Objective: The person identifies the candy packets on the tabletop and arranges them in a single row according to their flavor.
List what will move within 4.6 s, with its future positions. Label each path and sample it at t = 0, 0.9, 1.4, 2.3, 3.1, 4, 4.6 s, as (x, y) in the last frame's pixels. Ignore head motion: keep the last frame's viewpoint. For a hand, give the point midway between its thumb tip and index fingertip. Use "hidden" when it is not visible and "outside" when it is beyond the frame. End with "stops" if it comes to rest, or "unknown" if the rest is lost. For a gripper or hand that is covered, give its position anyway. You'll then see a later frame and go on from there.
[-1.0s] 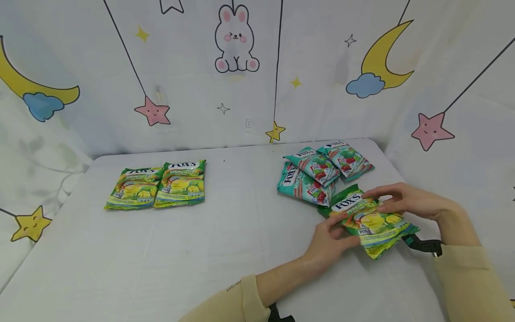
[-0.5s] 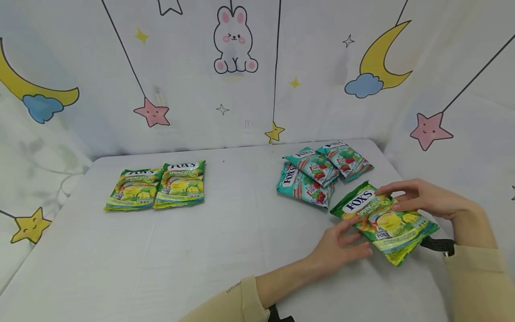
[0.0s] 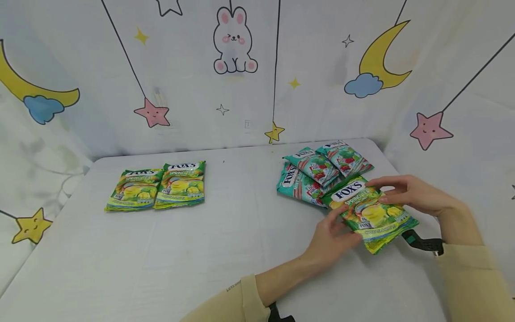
green and yellow Fox's candy packet: (369, 214) (334, 196) (319, 190) (283, 189) (256, 185) (238, 178) (230, 177)
left hand: (358, 221) (323, 194) (306, 188) (268, 186) (242, 183) (222, 179) (215, 178)
right hand: (378, 193) (348, 184) (334, 182) (299, 181) (272, 178) (252, 171) (245, 172)

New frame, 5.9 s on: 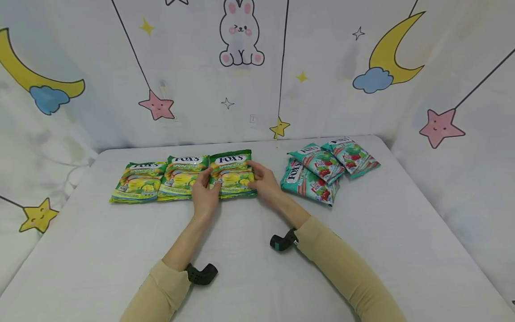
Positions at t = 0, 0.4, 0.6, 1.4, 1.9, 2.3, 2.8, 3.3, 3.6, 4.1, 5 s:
green and yellow Fox's candy packet: (233, 174) (231, 175) (228, 175) (216, 174) stops
green and yellow Fox's candy packet: (183, 177) (183, 177) (180, 176) (169, 175) stops
green and yellow Fox's candy packet: (138, 182) (138, 182) (136, 182) (124, 181) stops
left hand: (217, 175) (214, 176) (212, 175) (197, 175) (197, 175) (197, 175) (197, 175) (198, 175) (200, 173) (237, 177) (300, 195)
right hand: (248, 173) (244, 174) (241, 175) (228, 174) (229, 174) (229, 175) (229, 176) (230, 176) (235, 173) (266, 167) (295, 169)

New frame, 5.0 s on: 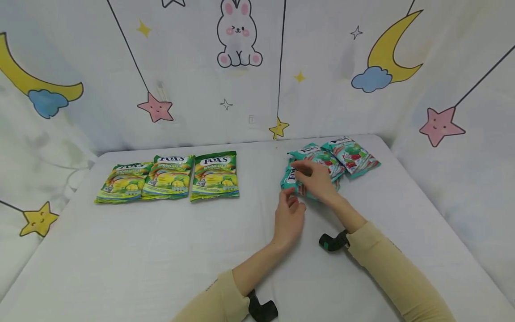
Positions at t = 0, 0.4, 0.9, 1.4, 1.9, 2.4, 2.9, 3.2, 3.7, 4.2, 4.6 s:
teal Fox's candy packet: (307, 182) (308, 181) (306, 179) (306, 180) (305, 180) (303, 180) (299, 180) (297, 179) (291, 179) (286, 174) (283, 173)
left hand: (300, 195) (304, 190) (303, 184) (304, 184) (304, 184) (302, 183) (293, 178) (288, 176) (277, 173) (270, 172) (266, 170)
right hand: (295, 169) (302, 166) (313, 164) (315, 164) (314, 165) (314, 165) (312, 166) (311, 165) (305, 166) (300, 165) (297, 166)

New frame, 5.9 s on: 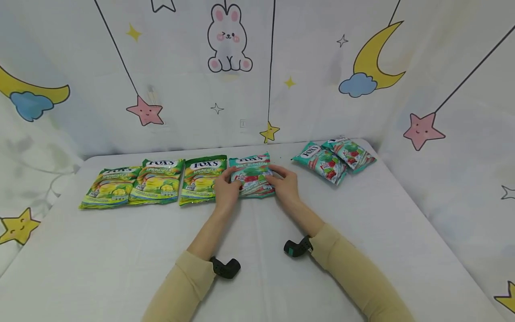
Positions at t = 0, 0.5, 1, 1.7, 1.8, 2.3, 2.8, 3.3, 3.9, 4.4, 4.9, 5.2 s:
left hand: (239, 175) (233, 174) (230, 174) (227, 174) (227, 174) (227, 174) (228, 174) (231, 170) (282, 174) (304, 173) (315, 168) (313, 167)
right hand: (269, 171) (263, 171) (262, 172) (257, 173) (257, 173) (260, 173) (260, 172) (274, 170) (324, 162) (338, 159) (341, 153) (340, 155)

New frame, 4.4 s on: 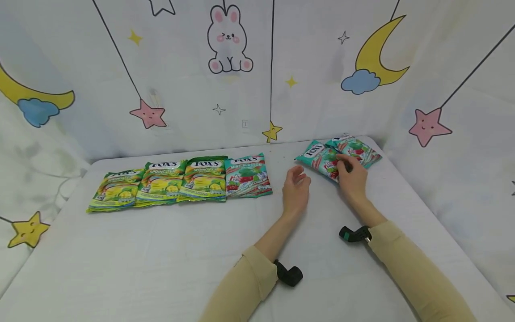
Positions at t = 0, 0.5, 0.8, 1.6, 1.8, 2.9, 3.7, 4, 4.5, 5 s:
teal Fox's candy packet: (322, 160) (323, 161) (321, 161) (318, 166) (319, 166) (315, 165) (314, 167) (311, 167) (302, 168) (293, 169)
left hand: (307, 172) (318, 167) (317, 166) (307, 164) (306, 164) (308, 164) (303, 166) (301, 165) (291, 165) (280, 167)
right hand: (342, 158) (344, 152) (343, 154) (342, 156) (340, 156) (335, 155) (333, 158) (332, 158) (322, 160) (312, 162)

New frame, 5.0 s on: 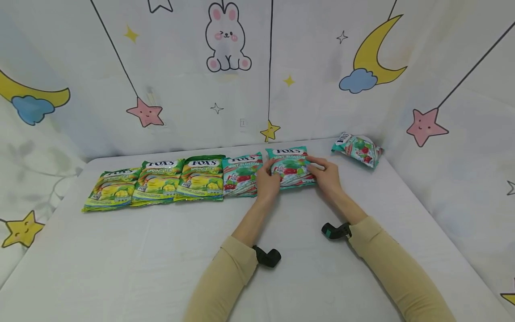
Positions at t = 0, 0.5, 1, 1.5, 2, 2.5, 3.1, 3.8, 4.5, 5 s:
teal Fox's candy packet: (358, 149) (358, 149) (358, 149) (358, 149) (358, 149) (358, 149) (358, 149) (357, 149) (356, 152) (349, 154)
left hand: (278, 166) (273, 168) (271, 169) (271, 169) (271, 169) (270, 169) (295, 163) (336, 163) (340, 162) (338, 158)
right hand: (310, 162) (307, 164) (304, 165) (304, 166) (303, 167) (304, 167) (335, 151) (382, 147) (374, 150) (370, 149)

